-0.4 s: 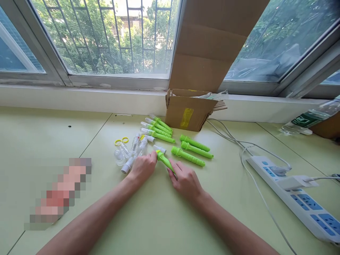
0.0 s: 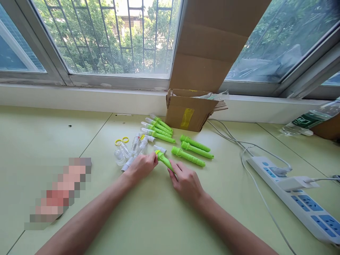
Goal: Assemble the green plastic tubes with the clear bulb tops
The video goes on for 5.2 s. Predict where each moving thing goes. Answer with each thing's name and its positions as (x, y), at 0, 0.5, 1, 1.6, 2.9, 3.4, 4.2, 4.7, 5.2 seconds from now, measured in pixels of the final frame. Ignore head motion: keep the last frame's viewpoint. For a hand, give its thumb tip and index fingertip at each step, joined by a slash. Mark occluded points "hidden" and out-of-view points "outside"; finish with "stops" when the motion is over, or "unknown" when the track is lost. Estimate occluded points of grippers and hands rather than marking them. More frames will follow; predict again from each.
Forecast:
left hand: (155, 158)/(152, 162) (159, 161)/(156, 166) (156, 155)/(154, 160) (154, 157)/(153, 160) (156, 156)/(154, 158) (155, 158)/(155, 162) (157, 154)/(156, 156) (159, 158)/(156, 160) (158, 160)/(157, 161)
right hand: (171, 171)/(169, 160) (172, 167)/(171, 158) (176, 167)/(171, 157) (177, 169)/(169, 158) (176, 166)/(170, 157) (177, 167)/(170, 158) (177, 166)/(173, 158) (171, 169)/(170, 158) (173, 169)/(171, 158)

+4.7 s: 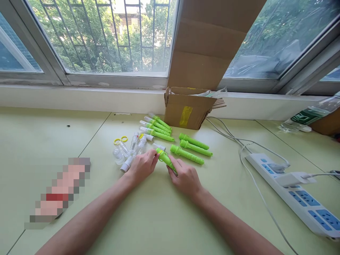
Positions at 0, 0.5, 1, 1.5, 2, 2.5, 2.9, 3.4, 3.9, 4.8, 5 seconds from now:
left hand: (157, 157)/(154, 159) (156, 159)/(156, 160) (156, 160)/(155, 163) (156, 162)/(157, 163) (157, 154)/(153, 155) (159, 153)/(161, 147) (160, 154)/(161, 147) (159, 154)/(161, 149) (157, 152)/(161, 149) (158, 150)/(163, 150) (157, 149)/(164, 152)
right hand: (170, 167)/(169, 156) (171, 167)/(169, 156) (173, 168)/(168, 158) (172, 169)/(168, 158) (169, 166)/(170, 156) (171, 164)/(170, 158) (171, 166)/(169, 158) (169, 166)/(166, 164) (167, 164)/(165, 168) (166, 165)/(164, 157) (166, 166)/(162, 157)

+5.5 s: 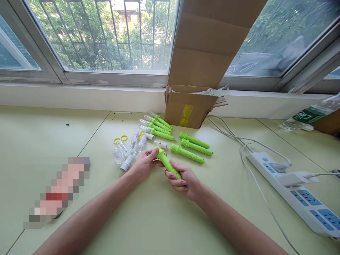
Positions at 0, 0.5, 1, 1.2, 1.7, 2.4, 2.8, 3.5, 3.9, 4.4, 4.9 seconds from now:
green plastic tube: (168, 164) (170, 161) (182, 162) (181, 162) (180, 163) (180, 163) (180, 163) (179, 163) (179, 163) (180, 159) (178, 157)
yellow plastic ring: (161, 154) (164, 150) (185, 150) (183, 152) (182, 152) (181, 153) (181, 153) (180, 153) (180, 153) (178, 152) (172, 153)
white light module with red button: (161, 144) (161, 144) (161, 144) (161, 145) (159, 152) (155, 163) (154, 162) (163, 163) (161, 158) (155, 153) (154, 155)
left hand: (158, 149)/(164, 156) (155, 148)/(156, 151) (159, 156)/(161, 147) (160, 159)/(161, 143) (158, 159)/(161, 154) (157, 162)/(161, 160) (157, 160)/(158, 164) (163, 164)/(166, 159) (165, 161)/(162, 154) (159, 155)/(158, 151) (160, 156)/(157, 151)
right hand: (169, 161)/(163, 167) (168, 165)/(167, 164) (171, 162)/(170, 168) (170, 163)/(170, 168) (169, 164)/(169, 169) (169, 164)/(169, 169) (168, 164)/(169, 169) (168, 164)/(169, 170) (168, 164)/(169, 170) (173, 160)/(174, 165) (175, 160)/(174, 153)

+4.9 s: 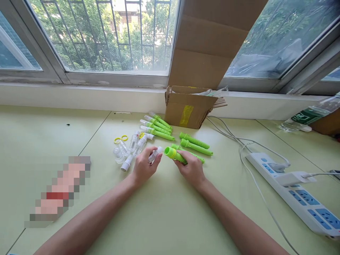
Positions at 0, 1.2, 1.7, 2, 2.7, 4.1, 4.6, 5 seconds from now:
green plastic tube: (178, 157) (177, 162) (176, 162) (176, 160) (178, 158) (177, 159) (176, 162) (172, 160)
yellow plastic ring: (173, 153) (168, 160) (168, 159) (169, 157) (172, 154) (170, 156) (166, 159) (163, 157)
white light module with red button: (155, 154) (157, 158) (156, 155) (158, 152) (161, 149) (158, 153) (154, 156) (151, 155)
clear bulb top: (133, 149) (133, 149) (133, 149) (133, 149) (134, 149) (141, 150) (152, 155) (150, 154)
left hand: (160, 156)/(157, 151) (165, 158)/(160, 158) (161, 156)/(158, 150) (156, 154)/(157, 148) (153, 153)/(152, 147) (145, 145)/(142, 141) (154, 150)/(151, 146) (154, 148)/(147, 143)

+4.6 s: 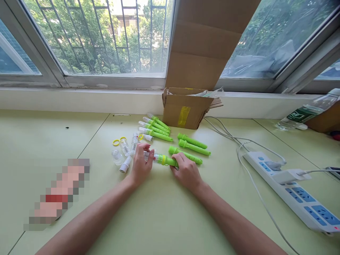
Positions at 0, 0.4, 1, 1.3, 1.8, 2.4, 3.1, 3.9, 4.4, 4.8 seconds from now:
green plastic tube: (174, 162) (170, 161) (169, 161) (167, 161) (168, 163) (168, 162) (168, 162) (169, 161) (169, 168) (169, 168)
left hand: (152, 151)/(149, 147) (152, 149)/(145, 144) (152, 148)/(147, 149) (150, 148)/(148, 152) (150, 148)/(148, 152) (149, 148)/(148, 153) (150, 150)/(149, 153) (155, 149)/(152, 151) (154, 151)/(152, 159) (155, 152)/(150, 152)
right hand: (173, 164)/(172, 160) (169, 164)/(169, 157) (170, 163)/(170, 160) (168, 166)/(167, 158) (168, 166)/(168, 159) (169, 165)/(168, 162) (167, 167)/(166, 163) (172, 163)/(170, 161) (171, 171)/(172, 174) (168, 172)/(171, 174)

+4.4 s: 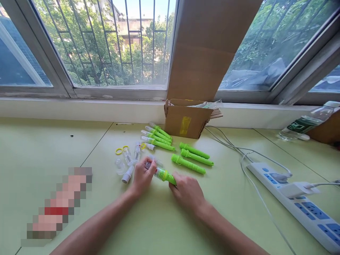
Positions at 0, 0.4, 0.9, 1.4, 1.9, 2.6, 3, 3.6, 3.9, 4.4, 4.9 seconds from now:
green plastic tube: (172, 179) (172, 179) (169, 178) (172, 188) (173, 173) (174, 177) (177, 185) (172, 167) (172, 172) (169, 175) (177, 184)
yellow plastic ring: (165, 176) (165, 174) (162, 173) (164, 177) (167, 170) (166, 175) (169, 182) (162, 166) (160, 169) (159, 173) (167, 181)
white light module with red button: (155, 169) (155, 167) (153, 166) (155, 166) (157, 165) (155, 170) (157, 177) (150, 164) (150, 166) (148, 168) (154, 177)
clear bulb top: (154, 169) (153, 166) (151, 165) (154, 164) (155, 164) (154, 170) (156, 176) (149, 163) (148, 166) (147, 168) (152, 177)
left hand: (157, 161)/(154, 169) (157, 162)/(153, 162) (158, 159)/(153, 161) (161, 159)/(157, 159) (161, 161)/(158, 163) (157, 162)/(154, 172) (160, 168)/(152, 177) (153, 157)/(152, 164) (151, 158)/(150, 168) (149, 160)/(144, 171) (153, 172)/(148, 181)
right hand: (174, 183)/(175, 185) (171, 183)/(173, 185) (171, 182)/(171, 184) (162, 193)/(174, 193) (174, 175)/(176, 177) (177, 177)/(179, 181) (176, 196)/(184, 194) (174, 171)/(174, 166) (171, 177)/(173, 170) (170, 179)/(176, 188) (178, 182)/(179, 194)

